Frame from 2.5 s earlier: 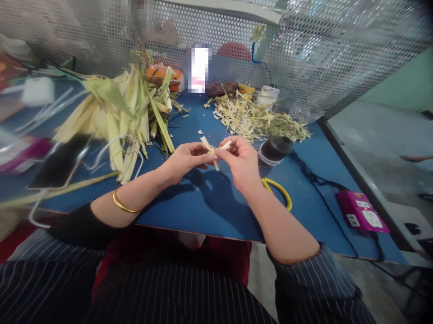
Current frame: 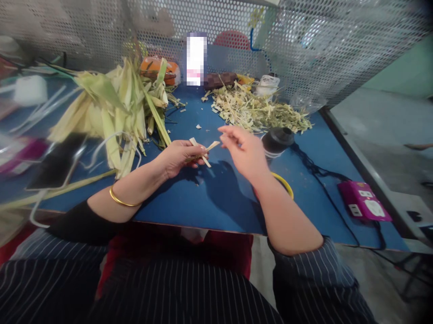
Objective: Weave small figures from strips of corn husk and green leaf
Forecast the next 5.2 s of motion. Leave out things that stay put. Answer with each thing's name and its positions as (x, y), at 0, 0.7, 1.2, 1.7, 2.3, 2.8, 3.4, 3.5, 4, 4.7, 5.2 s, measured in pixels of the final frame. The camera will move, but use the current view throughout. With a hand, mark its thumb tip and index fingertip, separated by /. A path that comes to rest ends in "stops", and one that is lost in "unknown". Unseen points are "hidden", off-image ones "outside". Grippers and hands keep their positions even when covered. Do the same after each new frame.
small woven corn husk figure: (202, 152) (196, 143) (197, 145) (196, 142) (197, 140) (202, 146) (185, 132) (184, 130) (197, 147) (194, 143) (195, 144)
scissors with yellow and red handles: (282, 184) (260, 178) (277, 183) stops
thin white thread: (271, 153) (271, 153) (256, 141) (242, 130) (222, 136) (211, 145) (207, 125) (206, 131) (201, 146) (203, 141) (207, 139)
left hand: (209, 149)/(206, 153) (203, 142)/(202, 145) (203, 144)/(202, 147) (201, 140)/(201, 141) (204, 138)/(206, 138) (207, 145)/(207, 147) (188, 127)/(188, 127) (186, 125)/(187, 126) (199, 146)/(200, 146) (199, 141)/(199, 144) (200, 141)/(198, 145)
right hand: (223, 138)/(218, 134) (262, 187)/(266, 182) (241, 143)/(239, 147) (245, 119)/(246, 123) (226, 136)/(226, 139) (214, 147)/(212, 149) (235, 127)/(235, 120) (220, 139)/(218, 140) (202, 151)/(196, 142) (212, 143)/(210, 147) (222, 137)/(221, 142)

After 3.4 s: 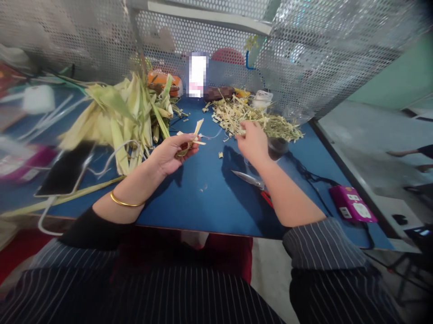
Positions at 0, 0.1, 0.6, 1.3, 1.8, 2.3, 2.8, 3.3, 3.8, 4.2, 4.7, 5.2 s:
small woven corn husk figure: (193, 141) (192, 140) (204, 156) (201, 151) (201, 152) (207, 157) (208, 156) (208, 155) (209, 157) (209, 156) (210, 163) (210, 165)
thin white thread: (214, 136) (214, 142) (211, 156) (212, 151) (216, 149) (211, 156) (212, 155) (212, 154) (214, 155) (214, 155) (214, 159) (226, 173)
left hand: (196, 137)/(195, 137) (194, 135)/(194, 137) (206, 154)/(207, 155) (206, 150)/(205, 152) (206, 150)/(204, 153) (212, 154)/(210, 157) (211, 154)/(210, 157) (210, 155)/(210, 157) (211, 156)/(210, 157) (212, 155)/(209, 157) (214, 159)/(213, 163) (218, 164)/(213, 167)
right hand: (236, 136)/(235, 130) (222, 148)/(221, 148) (208, 159)/(202, 151) (217, 152)/(215, 155) (226, 147)/(226, 151) (214, 157)/(212, 159) (218, 154)/(216, 157) (215, 155)/(214, 157) (218, 154)/(218, 158) (218, 155)/(218, 159) (218, 154)/(216, 157) (216, 154)/(220, 157)

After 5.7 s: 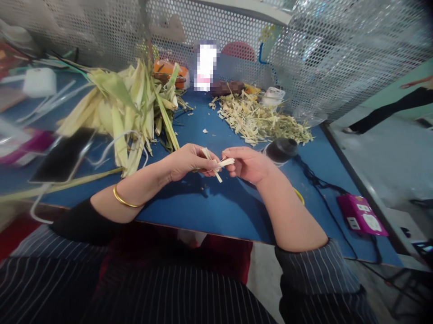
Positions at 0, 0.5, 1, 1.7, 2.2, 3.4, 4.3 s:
small woven corn husk figure: (216, 167) (210, 148) (207, 147) (212, 162) (213, 153) (207, 145) (207, 156)
thin white thread: (223, 167) (216, 153) (211, 152) (217, 159) (217, 155) (217, 145) (212, 154)
left hand: (221, 167)/(219, 166) (214, 149)/(212, 149) (213, 146)/(211, 146) (220, 165)/(217, 163) (218, 151)/(218, 147) (212, 144)/(209, 143) (214, 156)/(213, 154)
right hand: (224, 153)/(224, 156) (217, 150)/(220, 156) (217, 157)/(214, 158) (220, 154)/(218, 158) (218, 159)/(217, 160) (226, 144)/(226, 149) (217, 154)/(215, 157)

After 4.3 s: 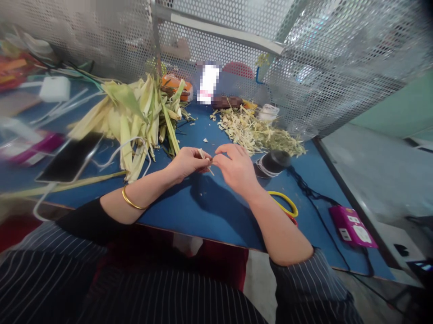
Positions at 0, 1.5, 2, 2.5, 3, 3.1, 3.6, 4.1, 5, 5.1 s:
small woven corn husk figure: (208, 163) (209, 173) (209, 161) (204, 163) (205, 164) (205, 165) (205, 164) (207, 165) (209, 176) (209, 176)
left hand: (214, 164)/(213, 161) (214, 178)/(213, 173) (212, 161)/(211, 158) (213, 160)/(213, 160) (213, 160)/(212, 162) (213, 160)/(211, 161) (211, 160)/(210, 161) (212, 161)/(212, 162) (209, 160)/(211, 159) (213, 166)/(214, 164)
right hand: (217, 162)/(215, 164) (218, 165)/(216, 169) (216, 163)/(217, 167) (213, 163)/(213, 167) (214, 165)/(214, 167) (213, 165)/(213, 167) (212, 170)/(208, 171) (217, 161)/(215, 163) stops

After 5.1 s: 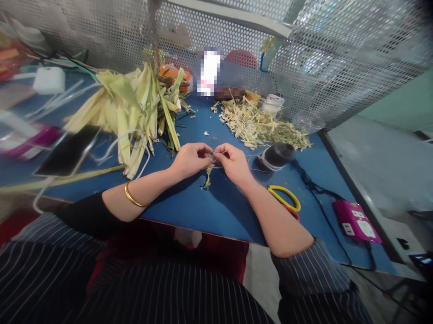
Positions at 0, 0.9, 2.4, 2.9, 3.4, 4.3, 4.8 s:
right hand: (216, 155)/(215, 156) (213, 158)/(214, 156) (216, 160)/(216, 162) (214, 163)/(213, 165) (218, 162)/(215, 164) (215, 166)/(212, 161) (218, 157)/(213, 154)

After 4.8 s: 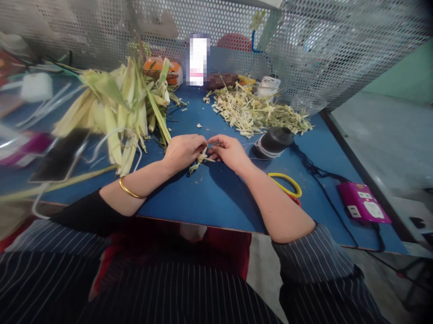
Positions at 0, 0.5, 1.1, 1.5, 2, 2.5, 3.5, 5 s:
left hand: (202, 147)/(205, 149) (205, 145)/(208, 149) (202, 146)/(204, 147) (197, 145)/(195, 147) (198, 146)/(197, 148) (199, 144)/(197, 144) (202, 145)/(200, 145) (205, 152)/(205, 155)
right hand: (211, 149)/(206, 146) (209, 152)/(204, 149) (209, 152)/(208, 154) (220, 156)/(216, 160) (209, 149)/(210, 151) (208, 150)/(209, 153) (209, 153)/(209, 156) (208, 149)/(209, 151)

